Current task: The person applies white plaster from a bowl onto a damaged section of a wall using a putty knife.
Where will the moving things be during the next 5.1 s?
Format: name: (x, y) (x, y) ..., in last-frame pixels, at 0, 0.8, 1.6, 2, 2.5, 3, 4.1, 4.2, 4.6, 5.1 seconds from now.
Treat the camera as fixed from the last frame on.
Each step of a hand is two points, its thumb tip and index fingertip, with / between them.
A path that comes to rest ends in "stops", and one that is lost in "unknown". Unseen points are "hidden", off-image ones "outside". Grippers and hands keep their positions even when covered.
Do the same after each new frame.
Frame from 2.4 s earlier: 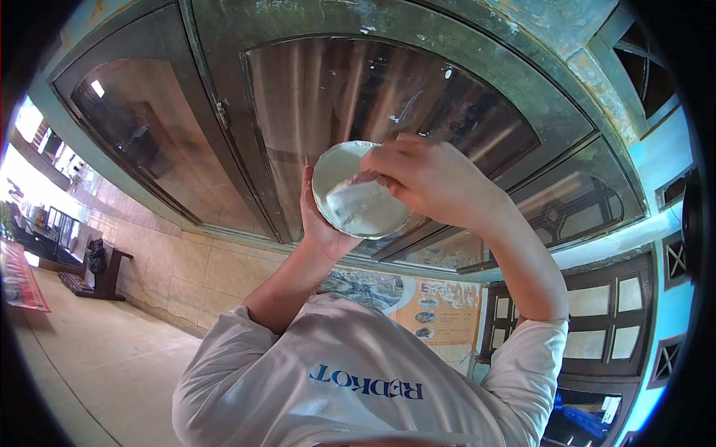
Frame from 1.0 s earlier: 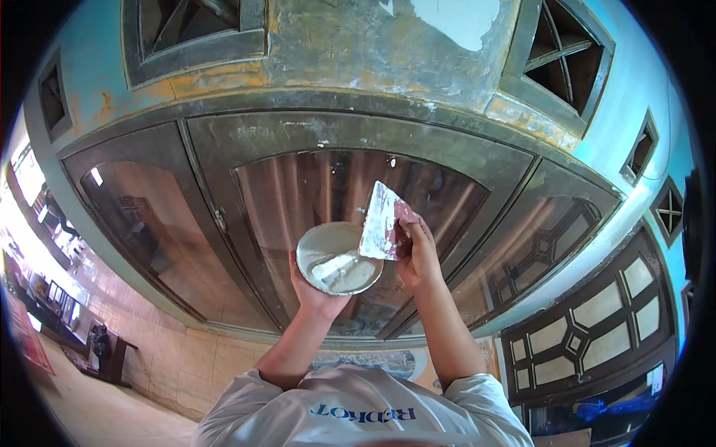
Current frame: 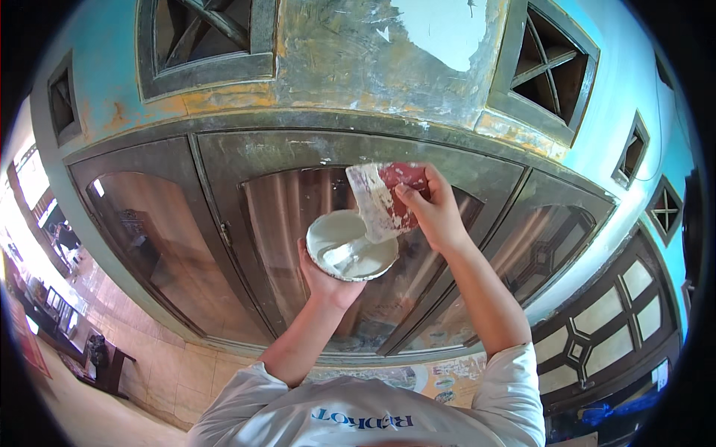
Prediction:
round bowl of white plaster: (351, 245) (354, 227) (354, 240) (335, 248) (334, 253) (337, 266) (343, 272) (347, 271) (337, 269) (327, 272)
red putty knife: (388, 199) (405, 175) outside outside outside outside outside outside outside outside
left hand: (305, 237)/(339, 215) (306, 218)/(341, 195) (303, 232)/(337, 211) (285, 241)/(320, 222) (285, 247)/(319, 227) (286, 258)/(323, 236) (291, 263)/(332, 244) (295, 261)/(335, 242) (288, 261)/(323, 242) (281, 264)/(316, 246)
right hand: (398, 185)/(397, 172) (418, 171)/(423, 153) outside outside outside outside outside outside outside outside

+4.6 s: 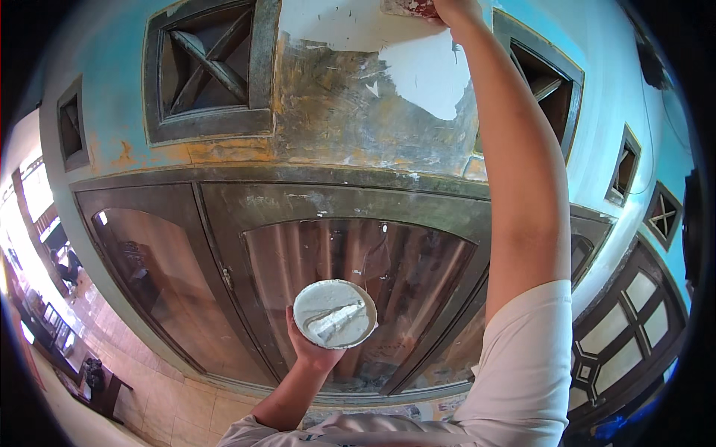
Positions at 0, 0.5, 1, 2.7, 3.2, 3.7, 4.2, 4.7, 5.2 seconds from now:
round bowl of white plaster: (335, 314) (325, 317) (326, 320) (347, 329) (335, 333) (337, 330) (341, 333) (345, 335) (347, 331)
red putty knife: (409, 7) (439, 11) (438, 16) (447, 51) (388, 8) (400, 75) (360, 268) (338, 318) (337, 321)
left hand: (287, 306)/(321, 288) (280, 309)/(314, 292) (280, 312)/(314, 294) (303, 320)/(337, 304) (291, 325)/(325, 308) (291, 322)/(322, 306) (297, 326)/(326, 309) (301, 325)/(329, 308) (305, 319)/(332, 304)
right hand: outside outside outside (457, 71)/(440, 49) (402, 3)/outside (403, 106)/(385, 78) (376, 261)/(369, 248) (349, 312)/(342, 304) (352, 316)/(342, 309)

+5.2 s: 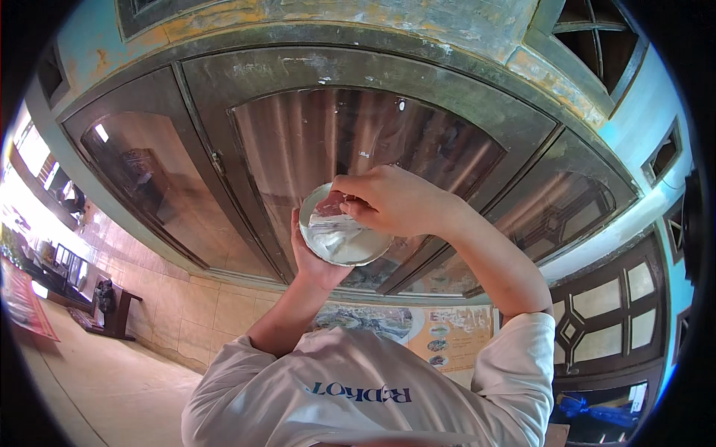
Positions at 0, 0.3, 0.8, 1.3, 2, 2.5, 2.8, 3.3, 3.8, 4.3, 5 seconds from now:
round bowl of white plaster: (346, 225) (346, 222) (345, 217) (350, 199) (351, 198) (346, 197) (344, 197) (341, 204) (331, 208) (338, 210) (331, 201)
red putty knife: (333, 212) (335, 215) (348, 192) (400, 144) hidden hidden hidden hidden hidden hidden hidden
left hand: (299, 208)/(330, 191) (299, 205)/(333, 189) (296, 200)/(331, 179) (297, 186)/(339, 165) (299, 187)/(338, 168) unknown
right hand: (351, 207)/(340, 198) (354, 211)/(340, 203) (364, 186)/(356, 173) (428, 130)/(414, 117) unknown

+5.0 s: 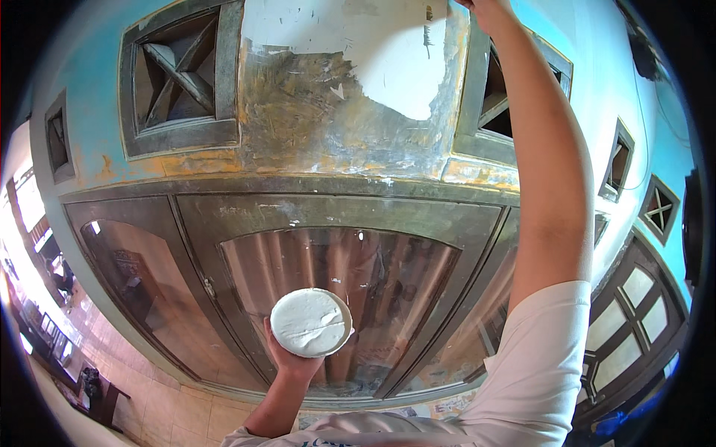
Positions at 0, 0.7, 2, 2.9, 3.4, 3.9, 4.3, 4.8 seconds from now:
round bowl of white plaster: (311, 323) (307, 323) (317, 328) (309, 338) (309, 343) (309, 345) (309, 345) (331, 348)
red putty knife: (464, 2) (478, 12) hidden (353, 34) (370, 81) (367, 57) (353, 182) (333, 335)
left hand: (266, 317)/(294, 298) (264, 318)/(290, 300) (270, 322)/(300, 304) (265, 333)/(294, 315) (266, 336)/(294, 317) (265, 338)/(296, 321) (266, 337)/(297, 319) (284, 337)/(314, 317)
right hand: outside outside/(484, 6) outside (368, 39)/(358, 22) (391, 100)/(364, 83) (369, 82)/(349, 57) (375, 196)/(362, 178) (330, 324)/(327, 310)

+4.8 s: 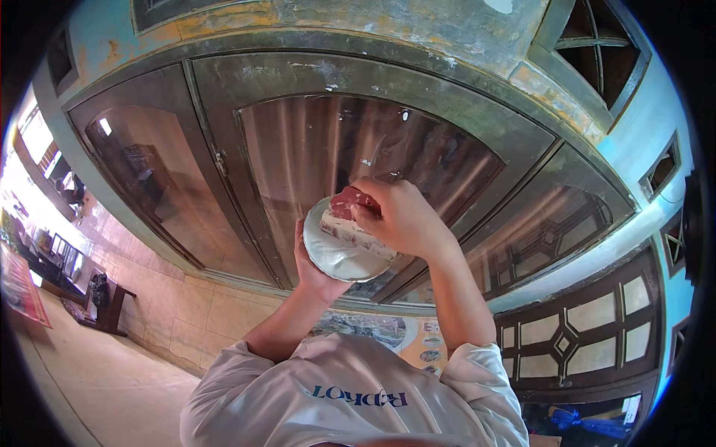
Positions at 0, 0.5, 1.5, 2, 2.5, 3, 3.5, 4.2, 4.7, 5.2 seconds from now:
round bowl of white plaster: (350, 238) (349, 235) (346, 210) (357, 186) (339, 200) (321, 201) (317, 205) (313, 209) (298, 211) (300, 212)
red putty knife: (358, 222) (354, 217) (406, 181) (408, 117) hidden hidden hidden hidden hidden hidden
left hand: (299, 219)/(338, 200) (299, 217)/(335, 199) (297, 196)/(333, 178) (301, 172)/(340, 151) (284, 190)/(324, 169) (267, 194)/(304, 172) (263, 195)/(301, 175) (260, 199)/(298, 178) (246, 205)/(281, 183) (248, 206)/(283, 183)
right hand: (358, 208)/(356, 192) (356, 203)/(354, 191) (422, 198)/(416, 184) (415, 159)/(415, 132) unknown

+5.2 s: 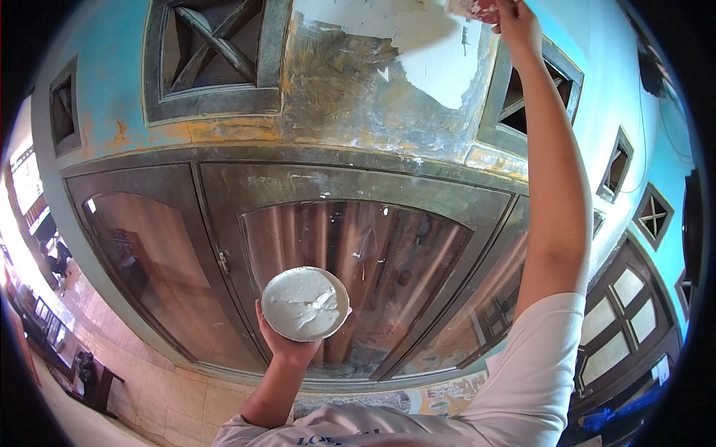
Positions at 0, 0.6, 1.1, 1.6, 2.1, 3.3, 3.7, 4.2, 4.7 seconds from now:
round bowl of white plaster: (304, 304) (316, 301) (323, 297) (318, 310) (317, 310) (313, 306) (317, 304) (314, 305) (320, 308)
red putty knife: (472, 9) (442, 13) (438, 24) (435, 56) hidden hidden hidden (431, 18) (421, 48)
left hand: (256, 302)/(286, 280) (269, 297)/(298, 278) (277, 293)/(306, 273) (272, 305)/(299, 286) (268, 307)/(299, 283) (266, 303)/(295, 282) (273, 299)/(302, 280) (271, 300)/(297, 280) (275, 302)/(305, 285)
right hand: outside (445, 28)/(441, 6) (442, 42)/(433, 20) (439, 78)/(425, 55) outside outside outside (445, 34)/(425, 8) (414, 79)/(407, 53)

